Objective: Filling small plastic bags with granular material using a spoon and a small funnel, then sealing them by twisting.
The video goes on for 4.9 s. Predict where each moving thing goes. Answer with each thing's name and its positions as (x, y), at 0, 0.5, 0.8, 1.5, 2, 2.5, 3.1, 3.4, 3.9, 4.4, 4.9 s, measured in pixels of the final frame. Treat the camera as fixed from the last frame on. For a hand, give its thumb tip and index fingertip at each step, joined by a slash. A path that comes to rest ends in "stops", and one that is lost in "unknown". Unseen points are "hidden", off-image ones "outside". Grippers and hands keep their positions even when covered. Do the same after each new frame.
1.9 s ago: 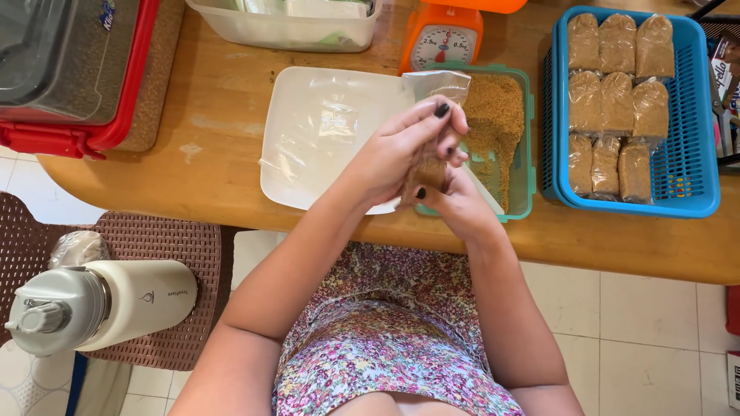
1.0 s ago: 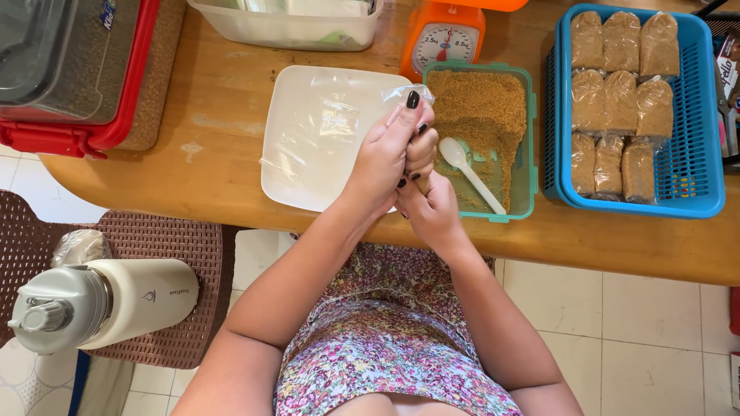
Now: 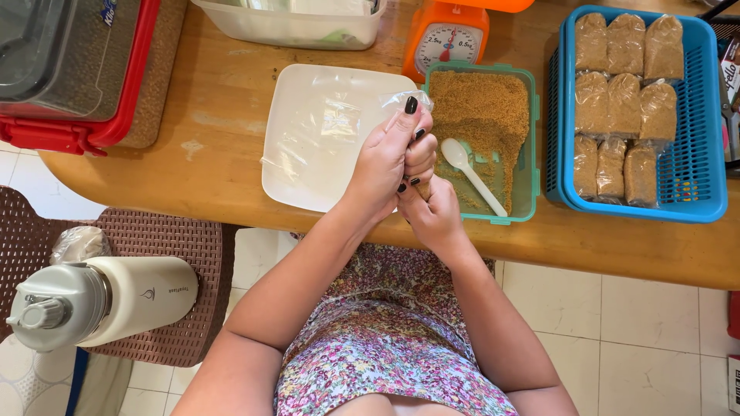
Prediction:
small clear plastic bag of brown sugar: (421, 184) (409, 184) (400, 199) (408, 162) (415, 164) (421, 168) (424, 164) (428, 173) (425, 173) stops
left hand: (414, 101)/(420, 135) (449, 134)/(436, 166) (452, 163)/(437, 186) (398, 96)/(411, 113) (410, 101)/(424, 114) (422, 109)/(439, 122) (424, 102)/(440, 113) (428, 109)/(449, 120) (423, 114)/(441, 126) stops
right hand: (402, 181)/(405, 214) (452, 179)/(408, 142) (460, 133)/(427, 150) (415, 168)/(399, 166) (409, 176)/(407, 175) (409, 164)/(410, 188) (426, 172)/(418, 158) (423, 163)/(414, 172) (412, 163)/(410, 163) stops

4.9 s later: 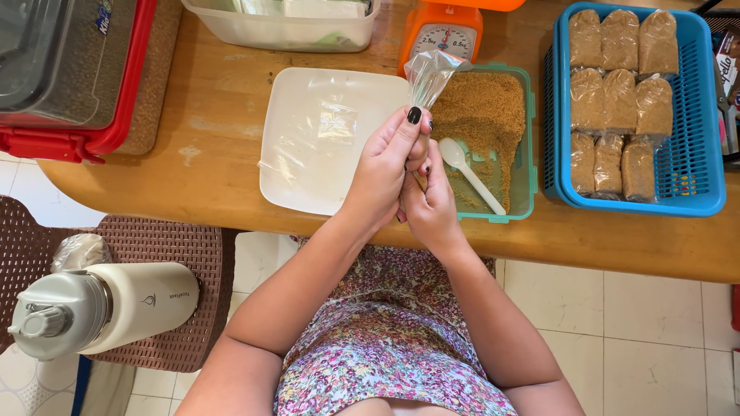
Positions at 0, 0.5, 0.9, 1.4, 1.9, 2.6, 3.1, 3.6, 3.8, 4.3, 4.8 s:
small clear plastic bag of brown sugar: (419, 177) (417, 176) (416, 176) (417, 176) (415, 177) (424, 185) (405, 171) (375, 176) (412, 207) (436, 160) (421, 161)
left hand: (416, 116)/(433, 129) (415, 115)/(431, 128) (415, 113)/(431, 127) (416, 113)/(432, 126) (414, 114)/(430, 128) (434, 163)/(447, 185) (412, 163)/(414, 179) (387, 164)/(396, 177) (432, 187)/(456, 197) (429, 125)/(441, 117) (413, 158)/(428, 151)
right hand: (404, 165)/(405, 165) (404, 162)/(404, 165) (404, 161)/(404, 163) (405, 158)/(409, 166) (402, 163)/(405, 164) (476, 136)/(432, 147) (512, 144)/(536, 103) (449, 175)/(461, 185) (488, 156)/(497, 158) (437, 148)/(417, 165) (442, 138)/(440, 156)

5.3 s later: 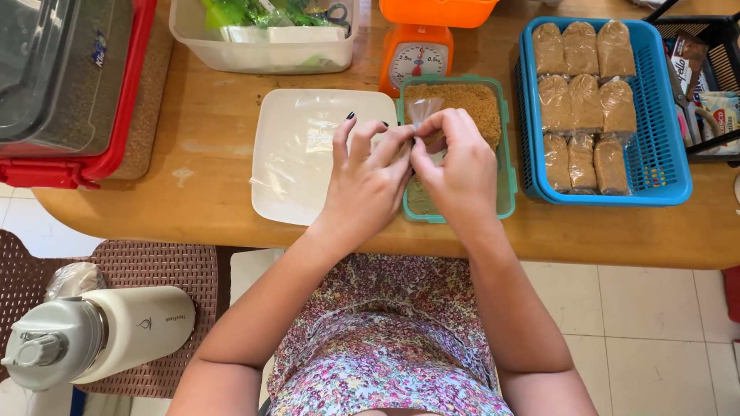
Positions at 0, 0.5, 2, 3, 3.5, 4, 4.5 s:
small clear plastic bag of brown sugar: (416, 153) (419, 164) (410, 196) (424, 176) (419, 187) (429, 190) (404, 158)
left hand: (414, 162)/(413, 144) (422, 170)/(439, 160) (391, 74)/(385, 76) (419, 188)/(414, 179) (411, 200)/(416, 182) (424, 211)/(428, 195) (408, 171)/(405, 148)
right hand: (421, 144)/(424, 135) (446, 143)/(461, 115) (403, 160)/(382, 169) (422, 172)/(430, 172) (430, 159)/(423, 159) (446, 146)/(439, 149) (402, 185)/(407, 171)

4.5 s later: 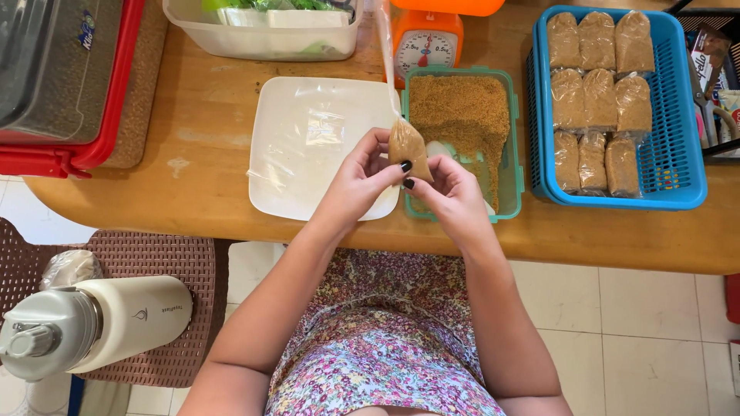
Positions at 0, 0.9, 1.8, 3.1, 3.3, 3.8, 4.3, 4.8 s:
small clear plastic bag of brown sugar: (408, 154) (408, 169) (405, 158) (412, 197) (418, 203) (415, 174) (417, 168) (411, 173)
left hand: (412, 167)/(410, 144) (417, 159)/(420, 144) (404, 163)/(406, 145) (409, 188)/(418, 185) (416, 192)/(424, 192) (411, 162)/(419, 154) (411, 190)/(410, 183) (413, 177)/(416, 182)
right hand: (405, 182)/(410, 167) (415, 175)/(414, 180) (401, 181)/(409, 195) (434, 171)/(430, 167) (449, 165)/(442, 160) (414, 184)/(415, 171) (425, 168)/(420, 167) (434, 155)/(416, 156)

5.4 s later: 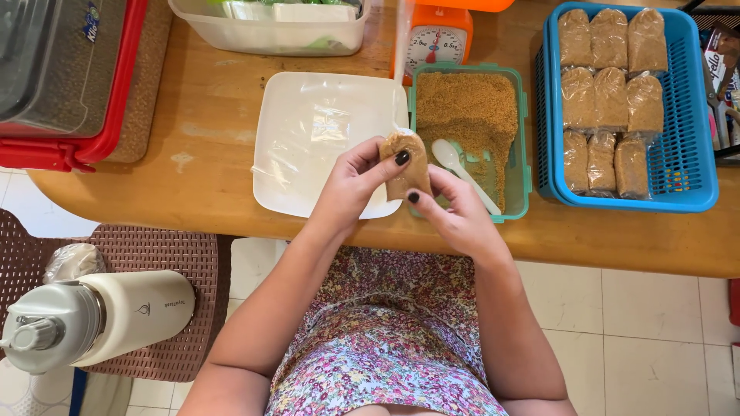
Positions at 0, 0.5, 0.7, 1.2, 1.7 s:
small clear plastic bag of brown sugar: (405, 165) (405, 163) (407, 162) (410, 174) (420, 173)
left hand: (409, 157)/(407, 156) (406, 143)/(408, 149) (403, 141)/(406, 149) (404, 170)/(414, 165) (413, 171)/(423, 155)
right hand: (404, 193)/(405, 197) (398, 195)/(401, 193) (393, 197)/(400, 198) (404, 186)/(419, 123) (408, 190)/(417, 137)

